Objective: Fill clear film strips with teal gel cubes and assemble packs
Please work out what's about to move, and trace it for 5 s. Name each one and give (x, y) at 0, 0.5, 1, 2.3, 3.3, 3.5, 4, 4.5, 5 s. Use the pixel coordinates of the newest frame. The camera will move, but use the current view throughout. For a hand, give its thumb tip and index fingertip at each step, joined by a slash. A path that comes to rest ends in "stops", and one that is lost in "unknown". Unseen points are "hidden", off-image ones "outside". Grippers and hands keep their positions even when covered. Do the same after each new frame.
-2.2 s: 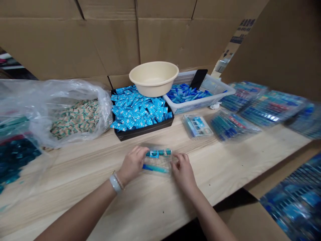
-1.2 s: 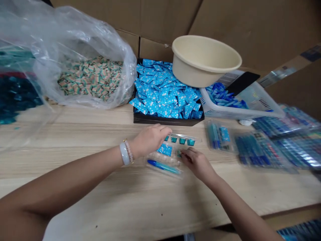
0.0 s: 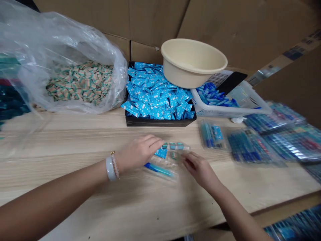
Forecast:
clear blister pack with teal cubes, blue sachet and pen: (165, 159) (163, 165) (161, 172) (179, 141) stops
stack of clear blister packs with blue pens and red sachets: (252, 147) (252, 147) (252, 147) (240, 205) (127, 180) (129, 179) (127, 180) stops
left hand: (157, 152)/(164, 145) (152, 178)/(165, 176) (148, 198)/(163, 197) (251, 222)/(225, 197) (103, 205)/(94, 190) (102, 205)/(95, 189) (101, 213)/(91, 179) (103, 214)/(94, 185) (101, 214)/(91, 180)
right hand: (184, 160)/(180, 159) (184, 168)/(184, 162) (183, 184)/(186, 171) (273, 210)/(249, 199) (110, 213)/(123, 179) (114, 206)/(126, 178) (113, 206)/(124, 181) (109, 210)/(121, 188) (101, 216)/(116, 193)

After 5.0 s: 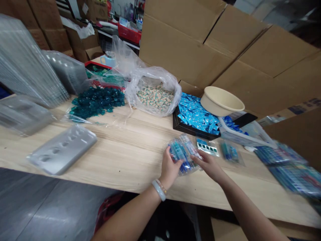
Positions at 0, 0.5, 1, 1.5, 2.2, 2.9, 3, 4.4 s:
stack of clear blister packs with blue pens and red sachets: (184, 155) (183, 154) (183, 153) (184, 153) (185, 152) (179, 155) (178, 154) (201, 148)
left hand: (182, 160)/(171, 146) (181, 160)/(172, 147) (182, 159)/(173, 147) (177, 158)/(172, 148) (181, 166)/(174, 148) (184, 170)/(174, 152) (175, 162)/(167, 148) (195, 154)/(195, 146)
right hand: (192, 155)/(188, 154) (189, 156)/(186, 151) (185, 165)/(187, 148) (187, 164)/(188, 148) (188, 163)/(190, 148) (183, 168)/(184, 151) (180, 169)/(182, 151) unknown

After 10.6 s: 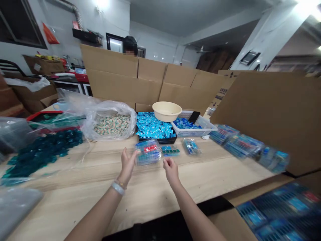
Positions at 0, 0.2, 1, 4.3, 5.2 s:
single clear blister pack with red sachet: hidden hidden hidden (146, 144) (153, 129)
left hand: (136, 150)/(126, 147) (133, 163)/(140, 162) (20, 217)/(2, 204) (142, 148)/(141, 150) (145, 130)/(142, 130)
right hand: (163, 158)/(163, 161) (143, 167)/(140, 165) (99, 198)/(94, 190) (154, 144)/(153, 147) (163, 128)/(164, 129)

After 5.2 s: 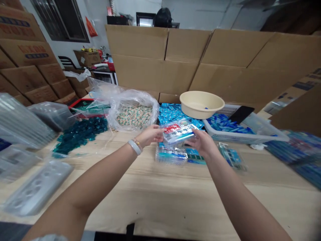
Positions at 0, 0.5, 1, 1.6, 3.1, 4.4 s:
single clear blister pack with red sachet: (179, 133) (172, 148) (169, 146) stops
empty clear film tray: hidden hidden hidden (46, 185) (121, 196) (106, 159)
left hand: (167, 130)/(164, 128) (162, 138)/(162, 137) (51, 187)/(47, 186) (47, 189)/(44, 190) unknown
right hand: (193, 129)/(194, 131) (194, 150)/(191, 154) (97, 178)/(91, 174) (59, 179)/(56, 181) (138, 185)/(133, 178) unknown

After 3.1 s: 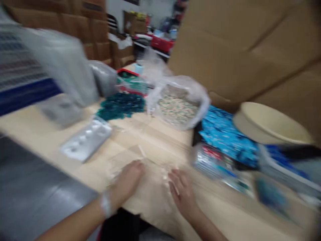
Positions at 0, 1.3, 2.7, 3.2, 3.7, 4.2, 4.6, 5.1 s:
empty clear film tray: (165, 190) (149, 144) (149, 144) (149, 144) hidden hidden hidden hidden
empty clear film tray: hidden (134, 164) (115, 176) (117, 174) (149, 181) (141, 179) stops
empty clear film tray: hidden hidden (89, 137) (85, 136) (118, 169) (115, 168) stops

